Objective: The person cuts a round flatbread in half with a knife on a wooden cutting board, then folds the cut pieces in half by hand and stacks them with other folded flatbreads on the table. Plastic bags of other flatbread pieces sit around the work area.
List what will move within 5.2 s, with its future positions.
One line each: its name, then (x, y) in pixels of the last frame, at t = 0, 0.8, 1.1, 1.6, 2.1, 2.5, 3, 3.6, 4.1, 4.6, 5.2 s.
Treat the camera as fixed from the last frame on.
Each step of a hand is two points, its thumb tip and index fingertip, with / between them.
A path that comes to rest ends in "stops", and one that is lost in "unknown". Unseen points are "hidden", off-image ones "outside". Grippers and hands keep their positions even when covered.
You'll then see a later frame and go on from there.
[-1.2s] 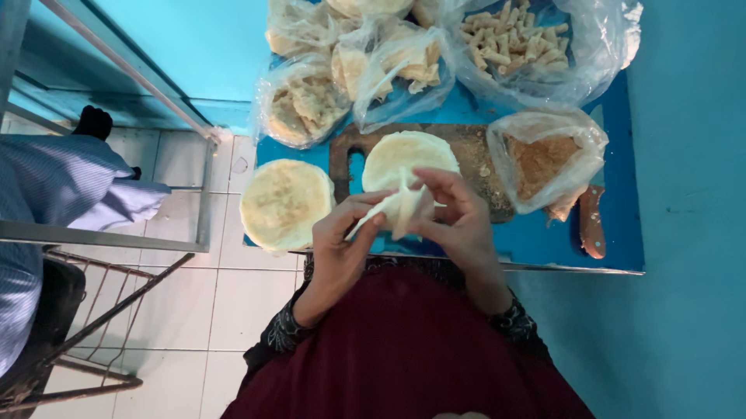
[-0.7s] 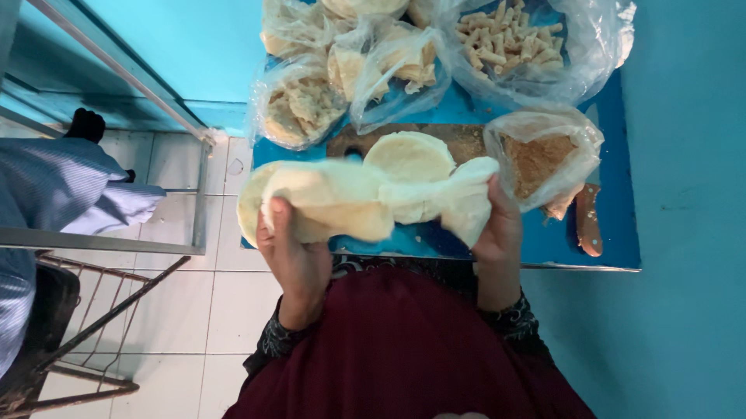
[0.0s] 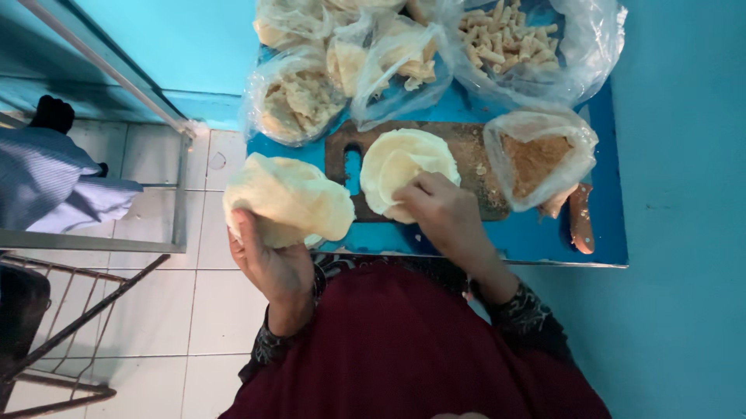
thin round flatbread sheet: (406, 182) (399, 181) (395, 180) (388, 176) (396, 176) stops
thin bunch of round flatbreads: (289, 204) (272, 211) stops
left hand: (234, 216)/(244, 187) (222, 224)/(231, 196) (230, 220)/(241, 195) (229, 221)/(239, 198) (231, 222)/(243, 199) (230, 223)/(239, 201) (229, 224)/(240, 202) (227, 224)/(235, 202) (230, 221)/(241, 199) stops
right hand: (405, 203)/(404, 197) (410, 207)/(411, 178) (405, 165)/(393, 151) (400, 158)/(396, 130) (421, 185)/(433, 179) (422, 185)/(431, 182) (426, 182)/(435, 180) (420, 215)/(423, 202) (423, 155)/(424, 145) (411, 154)/(418, 144) (415, 141)/(414, 126)

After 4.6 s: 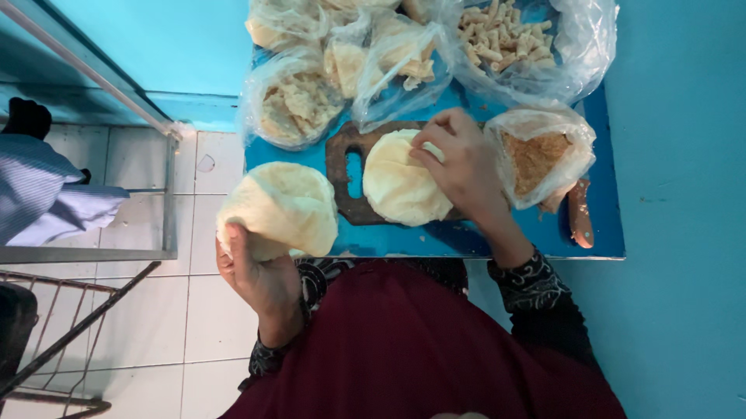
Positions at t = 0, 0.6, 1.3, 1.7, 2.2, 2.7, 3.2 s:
thin round flatbread sheet: (408, 177) (407, 176) (410, 175) (413, 175) (426, 167) stops
thin bunch of round flatbreads: (275, 215) (278, 218) (279, 218) (284, 217) (350, 202) (403, 190) (359, 217)
left hand: (226, 230)/(238, 208) (230, 232)/(241, 210) (232, 232)/(244, 210) (235, 229)/(247, 204) (307, 200)/(335, 182) (345, 207)/(359, 180) (316, 195)/(371, 172)
right hand: (413, 154)/(419, 144) (415, 141)/(414, 126) (406, 213)/(410, 206) (404, 231)/(406, 216) (388, 244)/(387, 228) (434, 170)/(425, 182) (395, 200)/(385, 192)

